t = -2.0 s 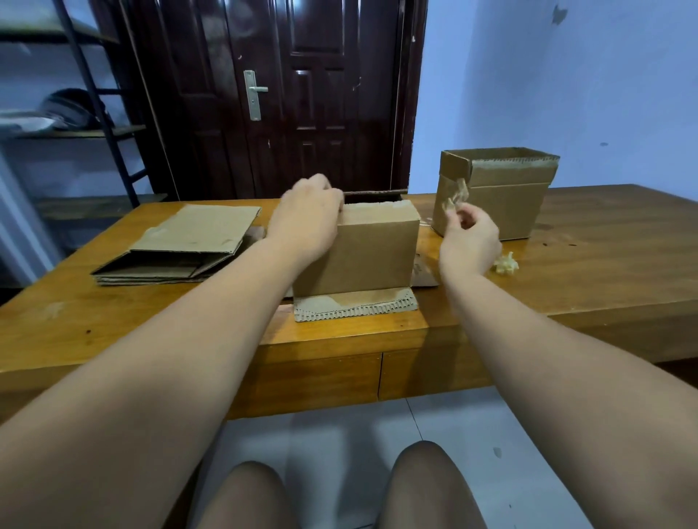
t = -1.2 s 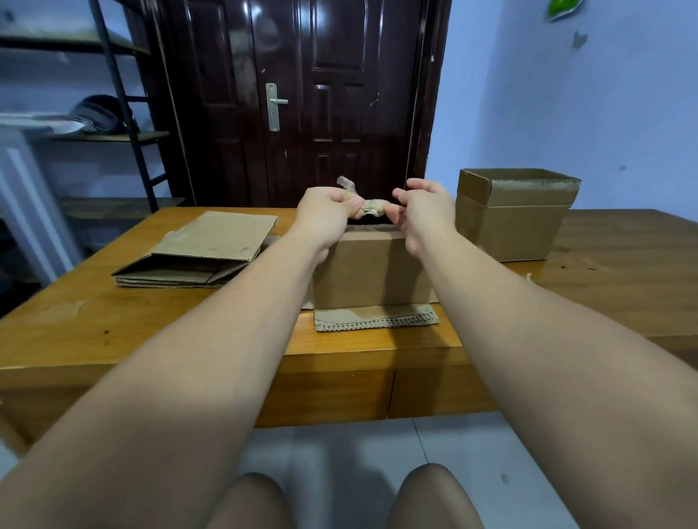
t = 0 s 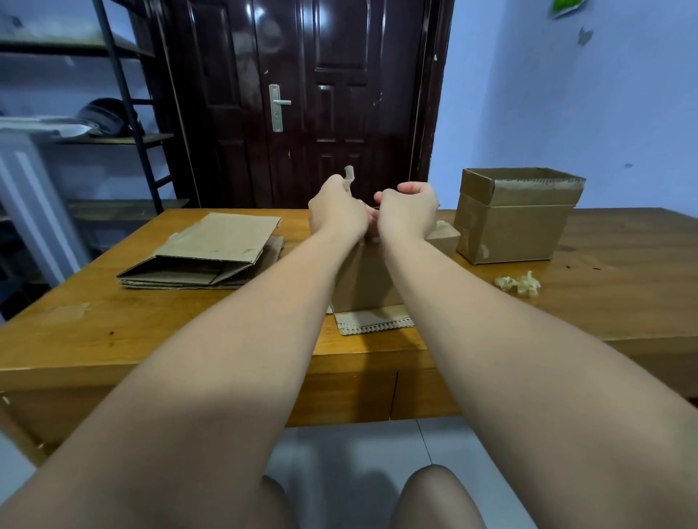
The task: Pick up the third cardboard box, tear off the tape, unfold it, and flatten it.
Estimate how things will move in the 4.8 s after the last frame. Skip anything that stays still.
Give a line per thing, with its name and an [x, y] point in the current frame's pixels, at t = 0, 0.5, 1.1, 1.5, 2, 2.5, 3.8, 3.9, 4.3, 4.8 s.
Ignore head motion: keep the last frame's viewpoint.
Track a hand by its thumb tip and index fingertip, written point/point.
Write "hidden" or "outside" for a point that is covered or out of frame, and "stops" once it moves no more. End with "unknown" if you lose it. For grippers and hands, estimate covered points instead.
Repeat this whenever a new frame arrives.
small brown cardboard box: [376, 275] [373, 262] [373, 261] [373, 261] [368, 260] [373, 257] [373, 255] [374, 254] [363, 259] [362, 259]
crumpled strip of packing tape: [350, 180] [370, 204] [363, 210] [371, 210] [381, 213] [476, 250] [523, 269] stops
left hand: [344, 199]/[349, 196] [348, 210]/[356, 202] [367, 218]/[364, 196] [362, 197]/[367, 203] [374, 222]/[374, 201] [378, 227]/[379, 210] [377, 229]/[378, 208] [377, 230]/[380, 209] [361, 227]/[363, 219] [377, 234]/[348, 216]
right hand: [389, 202]/[400, 187] [409, 205]/[404, 200] [363, 212]/[361, 205] [375, 206]/[364, 209] [381, 213]/[377, 215] [481, 261]/[489, 240] [464, 235]/[461, 228] [451, 209]/[443, 209] [387, 216]/[383, 222] [370, 224]/[392, 203]

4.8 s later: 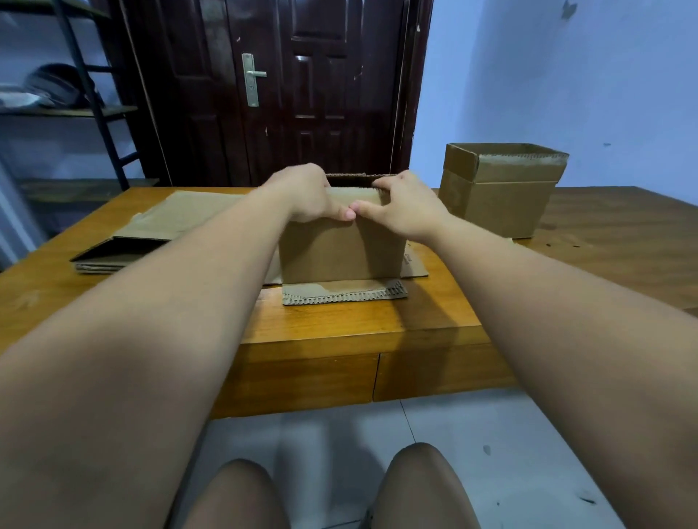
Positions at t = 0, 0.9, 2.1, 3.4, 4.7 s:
small brown cardboard box: [342, 240] [336, 236] [343, 228] [338, 197] [202, 230]
left hand: [358, 213]/[327, 194] [315, 197]/[323, 202] [320, 197]/[288, 172] [258, 195]/[252, 211] [99, 239]/[93, 227]
right hand: [350, 202]/[374, 180] [360, 200]/[361, 208] [410, 184]/[414, 171] [406, 218]/[402, 220] [237, 227]/[234, 222]

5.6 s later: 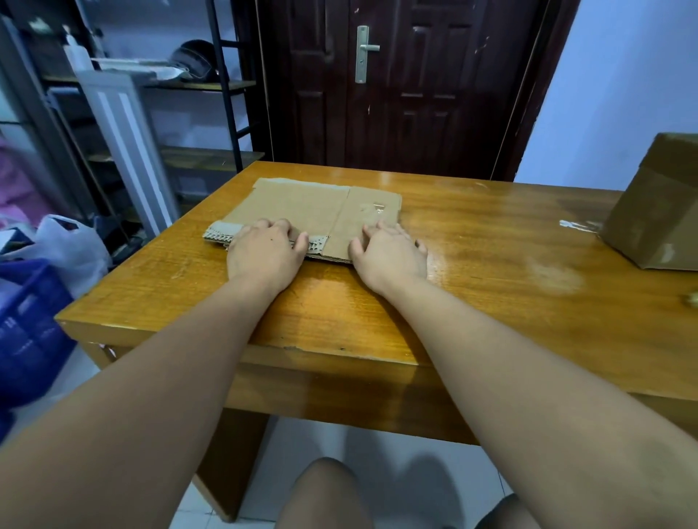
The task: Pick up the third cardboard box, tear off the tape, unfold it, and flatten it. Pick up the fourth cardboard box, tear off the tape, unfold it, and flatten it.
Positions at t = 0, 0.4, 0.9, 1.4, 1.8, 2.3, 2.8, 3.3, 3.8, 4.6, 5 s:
small brown cardboard box: [311, 216] [307, 206] [300, 203] [290, 206] stops
brown cardboard box with clear tape: [658, 203] [658, 203] [658, 203] [658, 203] [658, 203] [675, 204] [535, 182] [473, 178] [461, 189] [481, 219] [479, 244]
left hand: [303, 229]/[285, 230] [335, 233]/[314, 207] [392, 237]/[397, 217] [515, 268]/[516, 234] [532, 250]/[522, 228] [522, 249]/[517, 232] [511, 213]/[507, 217] [469, 160]/[440, 178] [430, 182]/[474, 218] [447, 247]/[444, 237] [440, 278]/[443, 231]
right hand: [357, 237]/[366, 228] [375, 224]/[381, 207] [419, 234]/[411, 219] [557, 263]/[557, 246] [611, 251]/[614, 227] [695, 211]/[678, 193] [678, 111]/[651, 82] [697, 137]/[688, 104] [636, 199]/[606, 191] [625, 275]/[604, 248] [636, 285]/[603, 266]

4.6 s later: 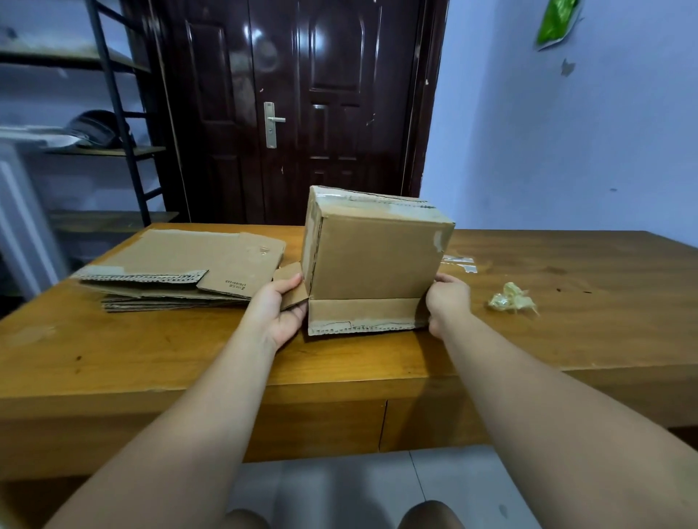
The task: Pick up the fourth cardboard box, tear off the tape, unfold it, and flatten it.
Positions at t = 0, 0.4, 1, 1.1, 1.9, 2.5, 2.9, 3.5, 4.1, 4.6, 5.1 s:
brown cardboard box with clear tape: [373, 260] [375, 281] [369, 286] [367, 289] [356, 286] stops
left hand: [304, 285]/[307, 277] [302, 310]/[306, 272] [301, 295]/[306, 277] [299, 293]/[303, 281] [307, 238]/[314, 235] [316, 242]/[317, 250] [309, 242]/[324, 248] stops
right hand: [437, 292]/[422, 273] [446, 298]/[428, 287] [411, 239]/[404, 230] [408, 242]/[402, 230] [390, 240]/[408, 242] [388, 249]/[398, 261] [385, 250]/[397, 259] [385, 250]/[395, 259] [385, 247]/[397, 255] [385, 248]/[401, 259] [385, 250]/[400, 262]

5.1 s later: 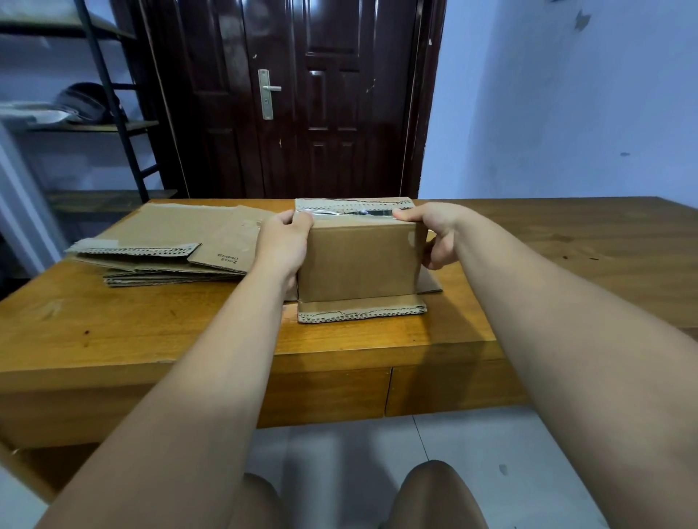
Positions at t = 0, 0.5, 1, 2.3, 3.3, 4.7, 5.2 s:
left hand: [307, 212]/[324, 216] [306, 210]/[322, 211] [305, 212]/[322, 215] [336, 208]/[346, 210] [386, 227]/[368, 201] [356, 190]/[350, 209] [343, 179]/[346, 204]
right hand: [388, 218]/[404, 231] [385, 216]/[400, 224] [389, 215]/[404, 229] [434, 229]/[418, 227] [424, 163]/[410, 159] [400, 194]/[383, 193] [409, 204]/[385, 199]

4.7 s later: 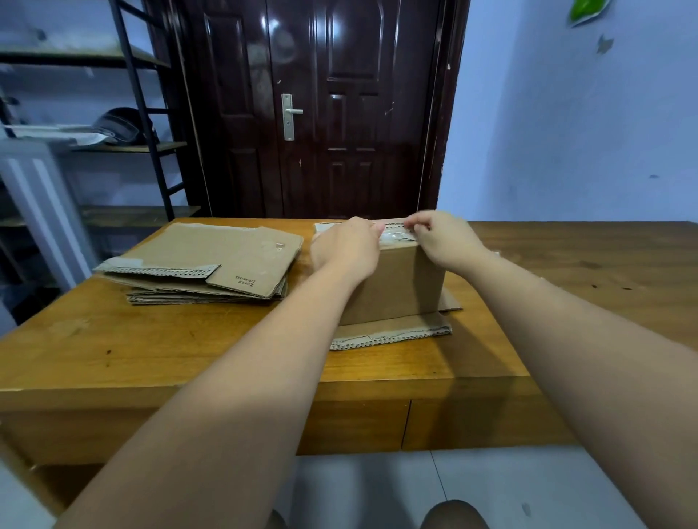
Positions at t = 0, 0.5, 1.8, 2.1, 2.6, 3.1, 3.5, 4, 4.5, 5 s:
left hand: [376, 216]/[369, 234] [363, 205]/[366, 229] [321, 221]/[319, 244] [337, 234]/[324, 250] [335, 232]/[325, 252] [336, 243]/[327, 256] [337, 245]/[330, 251] [334, 238]/[325, 251] [315, 254]/[324, 255] [320, 255]/[338, 255]
right hand: [421, 220]/[403, 218] [430, 230]/[405, 224] [424, 237]/[397, 223] [430, 236]/[400, 228] [425, 238]/[398, 227] [427, 237]/[400, 226] [426, 238]/[399, 224] [425, 235]/[399, 224] [427, 236]/[399, 228] [337, 239]/[341, 224]

